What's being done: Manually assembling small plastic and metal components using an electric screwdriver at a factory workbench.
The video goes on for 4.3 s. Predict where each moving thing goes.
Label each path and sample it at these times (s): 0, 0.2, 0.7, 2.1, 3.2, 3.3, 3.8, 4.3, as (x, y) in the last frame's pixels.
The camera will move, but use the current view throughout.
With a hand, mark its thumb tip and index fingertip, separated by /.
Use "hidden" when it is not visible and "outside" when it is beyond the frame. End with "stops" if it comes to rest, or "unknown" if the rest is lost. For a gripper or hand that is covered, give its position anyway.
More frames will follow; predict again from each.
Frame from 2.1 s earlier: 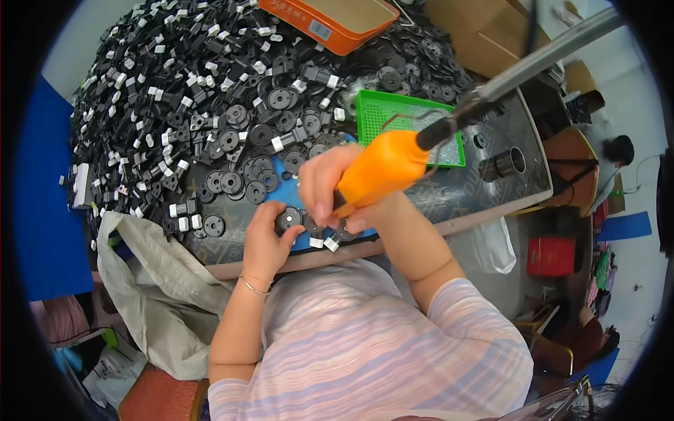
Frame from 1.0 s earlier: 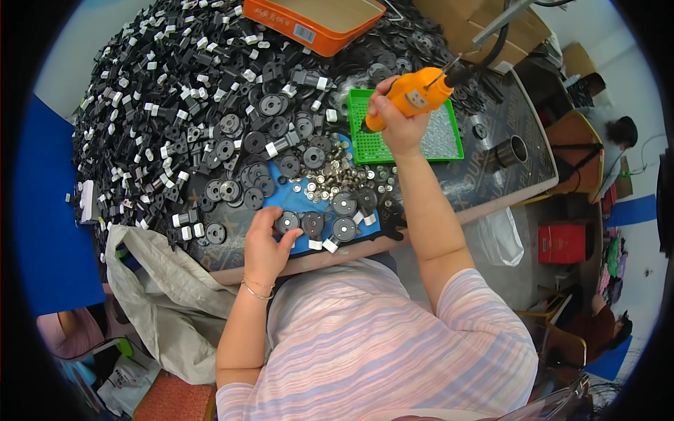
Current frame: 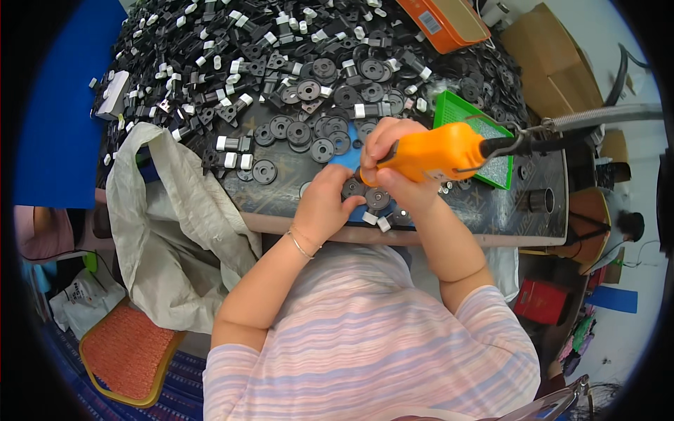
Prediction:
orange electric screwdriver: (430, 155) (421, 158) (531, 147) (483, 188) (564, 206) (561, 205) (553, 213) (533, 204)
bunch of black disc-and-bracket assemblies: (377, 203) (377, 203) (377, 203) (377, 203) (377, 203) (394, 204) (389, 192) (180, 219)
left hand: (360, 201)/(351, 177) (361, 201)/(352, 178) (359, 202)/(348, 178) (357, 202)/(346, 174) (398, 240)/(404, 177) (405, 232)/(414, 175) (394, 217)/(401, 173) (201, 245)/(159, 205)
right hand: (373, 179)/(375, 151) (366, 184)/(368, 157) (512, 148)/(511, 119) (410, 207)/(409, 174) (524, 218)/(518, 185) (531, 218)/(527, 190) (527, 220)/(526, 194) (522, 205)/(519, 180)

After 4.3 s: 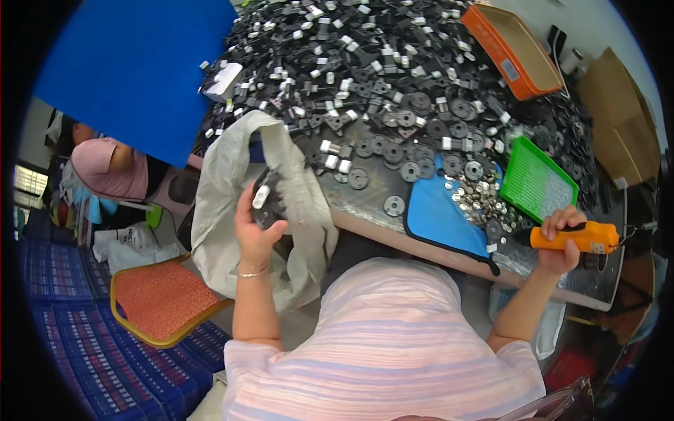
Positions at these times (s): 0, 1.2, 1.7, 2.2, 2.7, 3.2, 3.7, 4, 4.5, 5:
orange electric screwdriver: (574, 237) (580, 246) (576, 232) (594, 215) stops
black bracket with white tip: (457, 143) (457, 143) (457, 143) (457, 143) (451, 145) (431, 181) (425, 186) stops
black bracket with white tip: hidden hidden hidden hidden (411, 190) (432, 208) (434, 204) (440, 212) (463, 230) hidden
black bracket with white tip: hidden hidden hidden hidden (409, 207) (433, 230) stops
black bracket with white tip: hidden hidden hidden hidden (395, 196) (417, 224) (403, 217) (408, 211) (410, 212) (403, 211)
left hand: (286, 222)/(256, 181) (347, 223)/(356, 207) (353, 201)/(351, 177) (325, 176)/(332, 144) (394, 207)/(407, 178) (403, 233)/(412, 210) (394, 227)/(394, 212) (398, 218)/(396, 208) (404, 225)/(399, 205) (393, 235)/(400, 217)
right hand: (569, 246)/(570, 222) (569, 256)/(571, 234) (563, 235)/(568, 212) (557, 254)/(583, 257) (455, 158)/(459, 138) (440, 191)/(439, 178) (439, 214)/(436, 195) (444, 219)/(443, 202) (465, 251)/(462, 246) (432, 245)/(436, 226)

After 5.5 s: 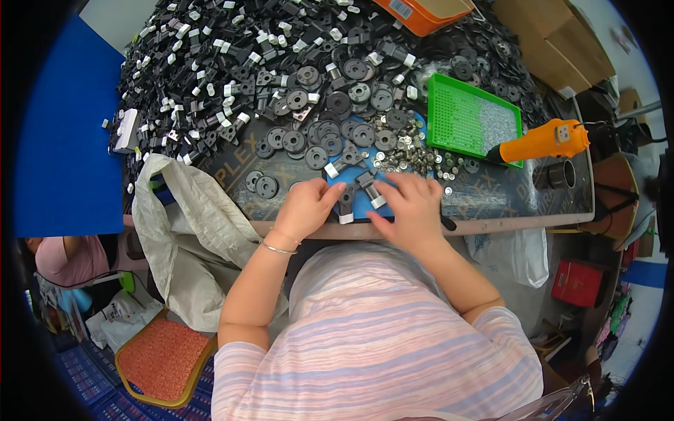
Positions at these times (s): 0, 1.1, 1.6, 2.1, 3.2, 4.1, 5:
black bracket with white tip: (370, 188) (373, 202) stops
black bracket with white tip: (345, 205) (332, 199) stops
left hand: (343, 191)/(328, 198) (390, 230)/(380, 206) (381, 223)/(368, 205) (370, 227)/(352, 212) (376, 222)/(357, 194) (379, 224)/(361, 184) (379, 222)/(363, 181)
right hand: (374, 213)/(381, 185) (400, 208)/(404, 182) (453, 179)/(455, 171) (452, 167)/(454, 164) (403, 203)/(403, 194) (402, 182)/(397, 178) (375, 195)/(369, 180)

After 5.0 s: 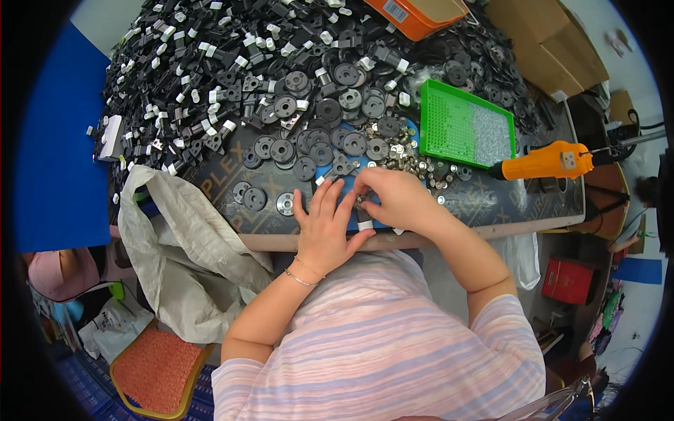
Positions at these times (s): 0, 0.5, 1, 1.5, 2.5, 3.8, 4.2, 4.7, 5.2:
left hand: (371, 232)/(354, 190) (356, 216)/(348, 200) (247, 192)/(243, 183) (283, 211)/(268, 192) (333, 232)/(319, 196) (293, 164)/(282, 147) (288, 129)/(295, 110) (287, 133)/(288, 118) (293, 126)/(296, 120)
right hand: (366, 205)/(360, 190) (364, 204)/(359, 189) (367, 207)/(361, 189) (369, 210)/(361, 190) (338, 204)/(330, 186) (347, 171)/(350, 152) (381, 178)/(382, 166) (366, 202)/(364, 196) (368, 202)/(365, 192)

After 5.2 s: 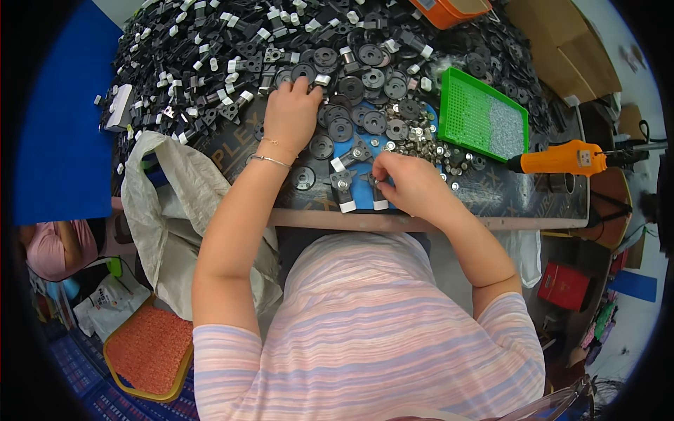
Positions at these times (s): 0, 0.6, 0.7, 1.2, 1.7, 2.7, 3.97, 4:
black bracket with white tip: (316, 84) (279, 113) (276, 119) (298, 150) (306, 191) (307, 183) hidden hidden
left hand: (311, 102)/(315, 96) (277, 118)/(279, 101) (271, 129)/(272, 110) (288, 158)/(282, 144) (315, 203)/(299, 170) (326, 197)/(298, 181) (326, 201)/(300, 173) (326, 200)/(301, 171)
right hand: (384, 183)/(381, 172) (387, 177)/(381, 171) (386, 175)/(381, 171) (387, 169)/(386, 155) (350, 171)/(349, 155) (348, 146)/(350, 123) (322, 169)/(333, 167) (323, 167)/(335, 166)

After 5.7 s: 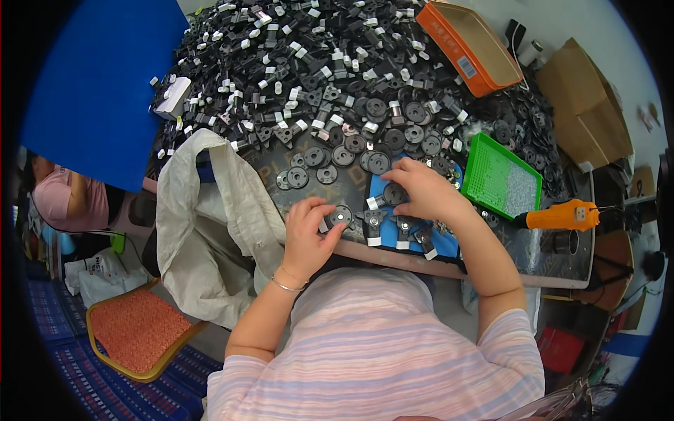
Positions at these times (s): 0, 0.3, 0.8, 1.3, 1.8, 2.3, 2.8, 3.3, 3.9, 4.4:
black plastic disc: (395, 194) (398, 193) (381, 185) (395, 194) (392, 194) stops
left hand: (341, 226)/(332, 210) (348, 224)/(340, 207) (385, 182)/(379, 177) (343, 190)/(335, 179) (338, 194)/(331, 184) (333, 198)/(328, 189) (335, 200)/(330, 191) stops
right hand: (399, 212)/(384, 180) (396, 210)/(397, 180) (391, 204)/(382, 172) (404, 204)/(390, 171) (401, 206)/(390, 171) (397, 209)/(388, 173) (401, 206)/(390, 173) (401, 211)/(389, 174) (406, 198)/(400, 168) (412, 186)/(412, 159)

